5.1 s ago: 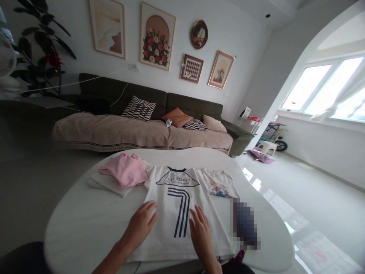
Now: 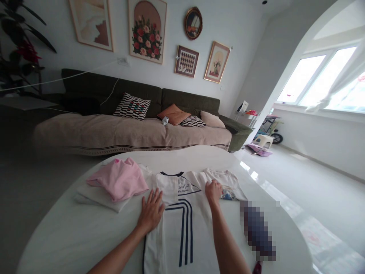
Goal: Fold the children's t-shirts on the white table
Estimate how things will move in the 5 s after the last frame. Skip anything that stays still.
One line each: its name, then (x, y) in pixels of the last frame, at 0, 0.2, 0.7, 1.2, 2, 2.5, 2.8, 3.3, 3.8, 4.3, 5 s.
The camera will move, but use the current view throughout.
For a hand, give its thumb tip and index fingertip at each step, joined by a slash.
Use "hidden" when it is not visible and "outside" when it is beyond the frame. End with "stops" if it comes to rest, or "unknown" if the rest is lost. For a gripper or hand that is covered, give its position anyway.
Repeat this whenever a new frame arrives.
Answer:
white number 7 t-shirt with navy trim: (182, 221) (183, 221) (182, 222) (177, 224) (176, 234) (178, 231) (177, 227) (177, 228) (177, 229) (176, 226) (177, 235)
left hand: (162, 205)/(163, 193) (162, 205)/(163, 193) (162, 205)/(163, 193) (163, 205)/(163, 193) (167, 218)/(168, 202) (174, 184)/(171, 182) (174, 177)/(171, 175) (177, 173)/(174, 173) (173, 179)/(171, 172) (184, 200)/(181, 185) outside/(160, 273)
right hand: (206, 182)/(209, 180) (211, 186)/(214, 186) (207, 178)/(208, 178) (190, 215)/(189, 204) (204, 262)/(199, 249) (185, 262)/(189, 235) (184, 265)/(188, 235) outside/(183, 244) outside/(188, 237) outside/(193, 256) outside

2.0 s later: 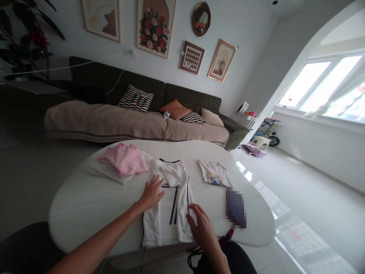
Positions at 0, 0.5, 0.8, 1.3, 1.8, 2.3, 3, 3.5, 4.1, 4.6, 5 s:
white number 7 t-shirt with navy trim: (168, 202) (170, 202) (170, 200) (170, 200) (170, 200) (169, 198) (169, 204) (173, 212) (170, 193) (176, 177) (173, 195)
left hand: (162, 192)/(164, 181) (170, 168)/(168, 166) (170, 162)/(168, 161) (173, 160)/(171, 160) (169, 164)/(168, 158) (178, 180)/(176, 169) (127, 252)/(154, 229) (148, 222)/(152, 217) (160, 171)/(160, 171) (162, 159)/(161, 161) (160, 206)/(162, 206)
right hand: (188, 219)/(185, 212) (174, 221)/(179, 205) (173, 224)/(178, 205) (167, 232)/(173, 211) (171, 232)/(178, 206) (188, 241)/(180, 220) (200, 254)/(182, 231) (206, 224)/(197, 220) (186, 177)/(187, 176) (193, 164)/(194, 164) (204, 208)/(198, 201)

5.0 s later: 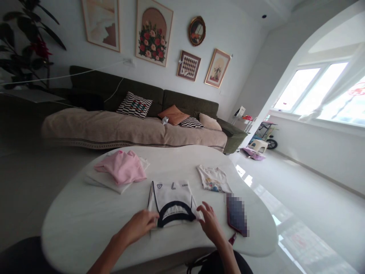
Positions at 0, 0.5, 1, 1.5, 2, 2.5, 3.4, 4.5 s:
white number 7 t-shirt with navy trim: (173, 204) (173, 205) (167, 215) (173, 218) (172, 217) (172, 218) (173, 217) (216, 179)
left hand: (159, 215)/(161, 216) (155, 199)/(161, 195) (182, 231)/(187, 226) (163, 218)/(160, 204) (169, 202)/(165, 189) unknown
right hand: (204, 216)/(198, 210) (168, 227)/(164, 228) (189, 202)/(185, 193) (183, 208)/(188, 196) (179, 209)/(187, 199) (179, 209)/(187, 199) (197, 220)/(197, 217) (213, 184)/(213, 177)

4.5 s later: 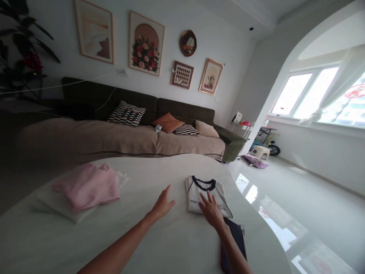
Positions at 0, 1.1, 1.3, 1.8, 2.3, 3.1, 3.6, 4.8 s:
pink printed t-shirt: (88, 186) (110, 234) outside (143, 262) outside outside outside (140, 235)
left hand: (173, 198)/(170, 184) (120, 174)/(111, 183) (125, 178)/(119, 186) (100, 201)/(111, 200) outside/(135, 264) (10, 244)/(39, 227) (36, 158)/(46, 152) outside
right hand: (204, 203)/(204, 193) (135, 209)/(129, 217) (73, 270)/(114, 205) unknown

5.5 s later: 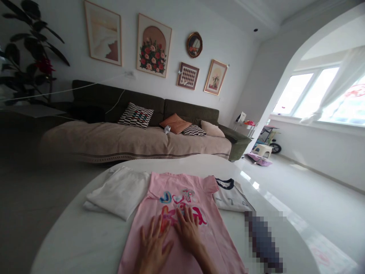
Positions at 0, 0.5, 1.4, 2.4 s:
pink printed t-shirt: (178, 225) (177, 215) (180, 219) (177, 219)
right hand: (175, 223)/(178, 209) (175, 185)/(179, 179) (156, 181)/(158, 180) (193, 190)/(196, 183)

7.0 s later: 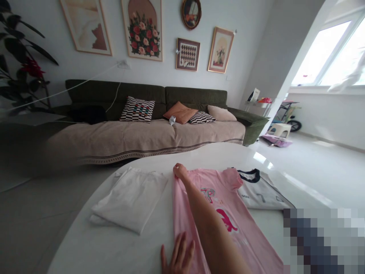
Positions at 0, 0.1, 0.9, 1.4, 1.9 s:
pink printed t-shirt: (214, 222) (214, 223) (218, 242) (217, 241) (209, 245)
right hand: (173, 170)/(175, 168) (173, 170)/(175, 167) (198, 192)/(201, 181) (229, 181)/(229, 179) (205, 206)/(204, 194)

